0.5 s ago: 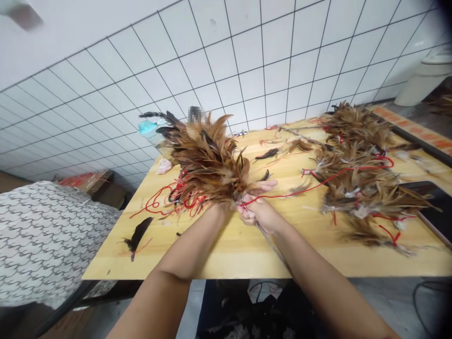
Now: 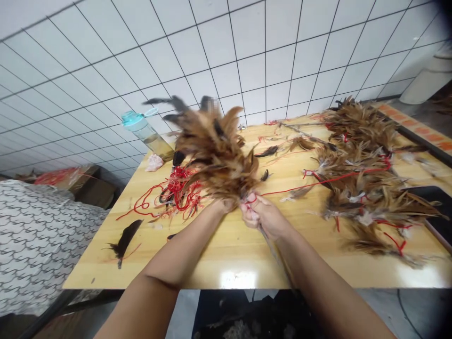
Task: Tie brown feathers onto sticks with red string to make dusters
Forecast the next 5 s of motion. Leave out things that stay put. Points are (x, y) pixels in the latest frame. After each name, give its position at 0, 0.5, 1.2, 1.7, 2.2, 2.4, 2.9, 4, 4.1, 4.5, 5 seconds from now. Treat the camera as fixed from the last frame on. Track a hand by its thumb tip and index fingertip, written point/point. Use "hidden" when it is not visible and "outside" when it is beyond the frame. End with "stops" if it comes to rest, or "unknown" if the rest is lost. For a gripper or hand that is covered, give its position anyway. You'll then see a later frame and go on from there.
brown feather duster on a stick: (220, 160) (217, 156) (234, 155) (228, 155) (237, 159) (235, 162) (241, 160) (235, 154) (241, 154) (234, 152) (242, 152)
long red string: (305, 186) (303, 193) (300, 196) (279, 202) (280, 201) (279, 199) (300, 193) (302, 195) (301, 195) (303, 195) (305, 195)
right hand: (247, 195)/(244, 211) (245, 203)/(240, 210) (246, 187)/(249, 199) (243, 190)/(250, 203) (252, 194)/(251, 200) (248, 191)/(248, 201) (255, 192)/(255, 195) (243, 196)/(240, 203) (241, 200)/(238, 208) (241, 199)/(239, 207) (245, 192)/(248, 200)

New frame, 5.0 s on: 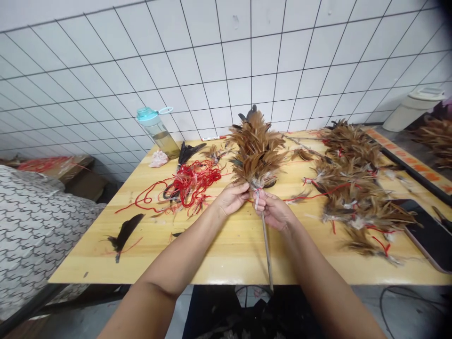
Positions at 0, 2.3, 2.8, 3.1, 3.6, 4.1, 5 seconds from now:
long red string: (311, 197) hidden hidden hidden (231, 200) (213, 202) (213, 206)
small brown feather bundle: hidden (339, 182) (334, 181) (333, 164) (249, 157) (247, 169) hidden
left hand: (250, 187)/(250, 187) (328, 218)/(328, 217) (313, 186)/(316, 184) (317, 176)/(316, 175) (258, 173)/(251, 174) (261, 183)/(254, 183) (259, 185)/(250, 188)

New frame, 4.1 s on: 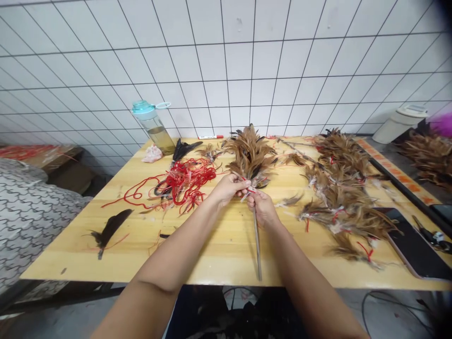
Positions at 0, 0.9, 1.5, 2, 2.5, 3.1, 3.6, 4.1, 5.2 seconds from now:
brown feather duster on a stick: (249, 160) (244, 159) (244, 160) (251, 160) (248, 159) (247, 160) (246, 158) (236, 156) (230, 132)
long red string: (205, 201) (205, 204) (204, 207) (206, 206) (202, 203) (202, 203) (202, 203) (201, 203) (191, 201)
left hand: (255, 184)/(248, 184) (253, 186)/(244, 189) (255, 187)/(243, 190) (256, 187)/(247, 191) (252, 188)/(248, 196) (254, 191)/(249, 195) (253, 191)/(248, 194) (249, 188)/(247, 190) (245, 194)/(255, 192)

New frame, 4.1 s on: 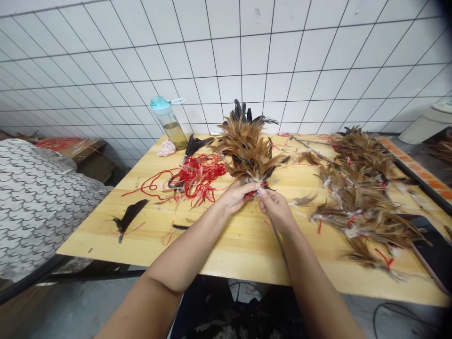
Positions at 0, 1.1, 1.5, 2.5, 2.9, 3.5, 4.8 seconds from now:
brown feather duster on a stick: (249, 153) (245, 128) (262, 126) (229, 163) (223, 161) (218, 151) (219, 171)
long red string: (213, 198) (204, 195) (224, 199) (275, 174) (284, 173) (288, 171) (278, 182)
left hand: (261, 186)/(258, 187) (258, 191)/(267, 190) (247, 177)/(248, 186) (323, 133)/(305, 163) (309, 140)/(295, 143) (261, 191)/(265, 194) (254, 188)/(249, 199)
right hand: (259, 189)/(259, 201) (255, 179)/(262, 190) (266, 172)/(272, 186) (256, 197)/(256, 198) (254, 191)/(254, 195) (259, 191)/(261, 202) (255, 195)/(255, 196)

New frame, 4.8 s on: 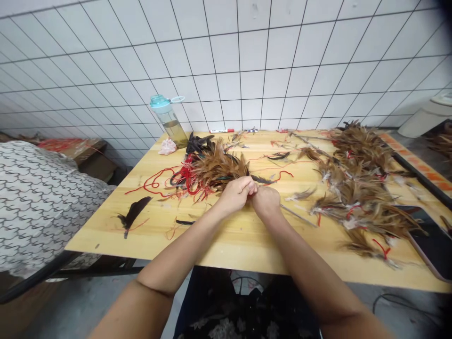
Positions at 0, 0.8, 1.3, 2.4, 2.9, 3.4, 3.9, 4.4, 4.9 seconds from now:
brown feather duster on a stick: (220, 168) (217, 151) (211, 148) (236, 139) (235, 131) (235, 137) (241, 136) (241, 136) (243, 124)
long red string: (278, 177) (289, 179) (289, 176) (282, 174) (277, 174) (278, 172) (282, 173) (280, 172) (278, 172)
left hand: (254, 183)/(250, 194) (294, 164)/(284, 170) (266, 186)/(271, 185) (258, 175)/(256, 178) (248, 169)/(244, 176) (253, 174)/(251, 179) (255, 173)/(251, 182) (255, 175)/(248, 181) (252, 174)/(249, 176)
right hand: (256, 190)/(256, 192) (261, 190)/(260, 191) (254, 185)/(251, 194) (258, 181)/(259, 184) (247, 179)/(244, 179) (253, 173)/(251, 187) stops

